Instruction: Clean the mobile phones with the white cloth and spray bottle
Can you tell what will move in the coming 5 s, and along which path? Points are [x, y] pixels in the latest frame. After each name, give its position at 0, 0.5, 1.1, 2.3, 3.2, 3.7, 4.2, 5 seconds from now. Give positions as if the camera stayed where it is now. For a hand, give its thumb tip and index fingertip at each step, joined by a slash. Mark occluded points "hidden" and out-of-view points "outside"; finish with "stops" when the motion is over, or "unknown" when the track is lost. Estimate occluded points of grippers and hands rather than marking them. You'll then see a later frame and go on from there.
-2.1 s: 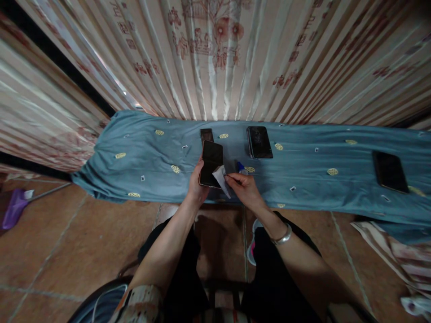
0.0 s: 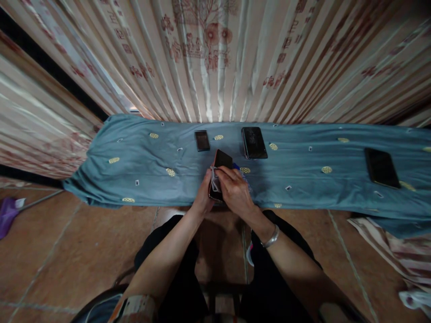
black smartphone with rose-gold edge: [220, 172] [217, 175] [211, 171] [228, 188] [224, 179] [219, 175] [213, 170] [218, 169]
small white cloth: [214, 179] [219, 178] [216, 181] [228, 164] [233, 163] [225, 170] [216, 182] [206, 189]
left hand: [211, 168]/[218, 171] [212, 166]/[219, 159] [203, 164]/[211, 160] [227, 176]/[233, 165] [221, 172]/[226, 161] [215, 168]/[219, 158] [206, 164]/[210, 157] [208, 166]/[216, 165]
right hand: [221, 178]/[211, 171] [225, 177]/[216, 171] [219, 182]/[213, 174] [230, 168]/[226, 158] [234, 165]/[230, 157] [227, 174]/[222, 165] [219, 186]/[212, 176] [212, 192]/[203, 181]

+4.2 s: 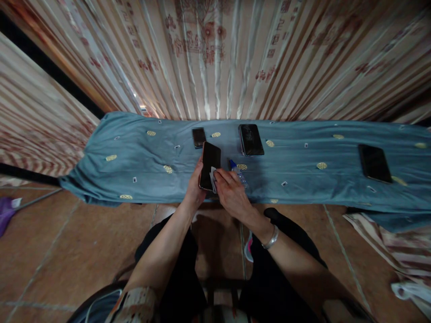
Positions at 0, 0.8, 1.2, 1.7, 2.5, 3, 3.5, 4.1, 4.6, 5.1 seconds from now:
black smartphone with rose-gold edge: [210, 167] [215, 165] [220, 163] [219, 183] [228, 186] [223, 180] [220, 176] [222, 171] [215, 166] [212, 162]
small white cloth: [213, 179] [203, 185] [209, 176] [216, 163] [231, 156] [235, 160] [235, 157] [230, 162] [223, 169] [220, 173]
left hand: [204, 161]/[207, 154] [205, 163]/[213, 162] [210, 169]/[214, 171] [221, 171]/[223, 162] [230, 180]/[230, 166] [221, 176]/[225, 165] [216, 172]/[221, 160] [221, 171]/[220, 156] [212, 165]/[213, 152] [207, 161]/[208, 149]
right hand: [216, 182]/[210, 173] [209, 188]/[200, 178] [214, 179]/[205, 169] [221, 168]/[214, 158] [235, 156]/[228, 149] [238, 155]/[231, 153] [238, 153]/[234, 160] [231, 157]/[232, 168] [224, 165]/[225, 175] [221, 171]/[221, 180]

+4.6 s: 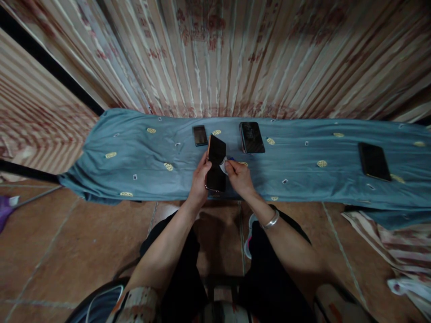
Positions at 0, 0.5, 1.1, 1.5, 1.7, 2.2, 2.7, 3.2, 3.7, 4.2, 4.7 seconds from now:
black smartphone with rose-gold edge: [216, 163] [213, 160] [208, 159] [207, 159] [209, 160] [215, 159] [228, 155] [243, 150] [240, 149] [244, 158] [241, 163]
small white cloth: [224, 166] [221, 170] [219, 178] [216, 176] [213, 177] [232, 166] [245, 184] [262, 177] [258, 180] [265, 155] [241, 157]
left hand: [213, 162]/[213, 149] [208, 158]/[209, 146] [202, 155]/[203, 146] [201, 156]/[203, 147] [204, 156]/[205, 148] [209, 154]/[212, 146] unknown
right hand: [225, 163]/[226, 173] [221, 168]/[222, 178] [220, 175]/[218, 184] [219, 179]/[212, 170] [216, 180]/[209, 171] [235, 164]/[228, 163] [239, 167]/[239, 175] [256, 163]/[255, 166] [251, 165]/[248, 168] [268, 153]/[265, 145] [247, 171]/[238, 153]

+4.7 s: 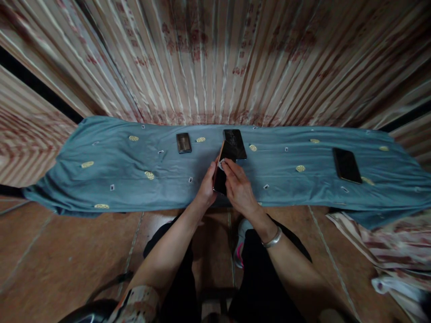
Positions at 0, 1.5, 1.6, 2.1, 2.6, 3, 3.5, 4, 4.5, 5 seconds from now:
black smartphone with rose-gold edge: [223, 170] [214, 187] [210, 189] [201, 192] [187, 189] [186, 181] [178, 180] [179, 179] [176, 179] [171, 178]
small white cloth: [222, 165] [217, 157] [212, 158] [203, 161] [203, 161] [203, 168] [197, 179] [198, 177] [194, 190] [191, 201]
left hand: [215, 162]/[225, 156] [215, 181]/[216, 166] [212, 181]/[212, 167] [203, 187]/[204, 172] [183, 185]/[185, 169] [179, 177]/[180, 161] [169, 176]/[173, 163] [168, 177]/[175, 171] [164, 177]/[170, 176] [159, 176]/[167, 172]
right hand: [228, 178]/[218, 161] [226, 167]/[215, 153] [221, 169]/[209, 158] [213, 170]/[200, 157] [204, 166]/[197, 158] [201, 166]/[195, 167] [195, 176]/[190, 175] [197, 174]/[193, 169] [192, 188]/[187, 180] [195, 201]/[182, 188]

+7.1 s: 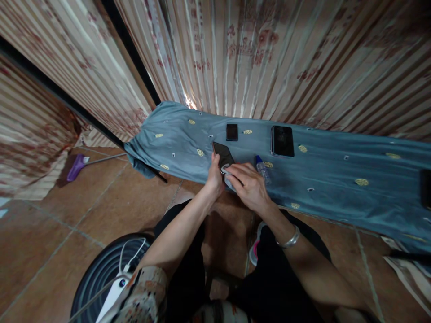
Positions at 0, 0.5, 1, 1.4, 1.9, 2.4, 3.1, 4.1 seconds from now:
black smartphone with rose-gold edge: hidden hidden [223, 155] [233, 164] [225, 158] [227, 157] hidden [239, 175]
small white cloth: [226, 175] [223, 172] [225, 167] [233, 158] [226, 170] [222, 174] [232, 152] [247, 151]
right hand: [228, 175]/[220, 170] [228, 178]/[217, 170] [231, 177]/[218, 169] [238, 169]/[226, 160] [233, 181]/[218, 173] [229, 182]/[216, 175] [237, 162]/[227, 153] [249, 152]/[244, 145]

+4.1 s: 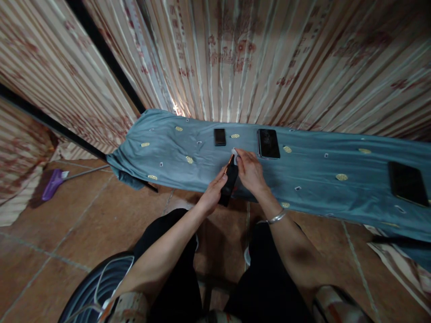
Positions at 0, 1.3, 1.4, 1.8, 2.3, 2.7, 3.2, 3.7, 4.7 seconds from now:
black smartphone with rose-gold edge: [229, 181] [225, 174] [226, 174] [218, 168] [211, 164] [207, 163] [208, 164] [217, 167] [232, 180]
small white cloth: [235, 156] [242, 163] [241, 164] [231, 172] [224, 183] [220, 191] [218, 186] [232, 176] [245, 163]
left hand: [229, 173]/[230, 163] [220, 169]/[221, 158] [220, 170]/[220, 157] [214, 163]/[214, 152] [205, 158]/[204, 148] [199, 158]/[202, 151] [199, 159]/[212, 156] [207, 160]/[215, 155] [224, 169]/[233, 164]
right hand: [238, 158]/[232, 150] [239, 157]/[237, 161] [238, 157]/[237, 161] [227, 164]/[226, 170] [218, 174]/[219, 183] [216, 181]/[214, 190] [219, 186]/[213, 183] [231, 171]/[227, 170] [250, 164]/[242, 153]

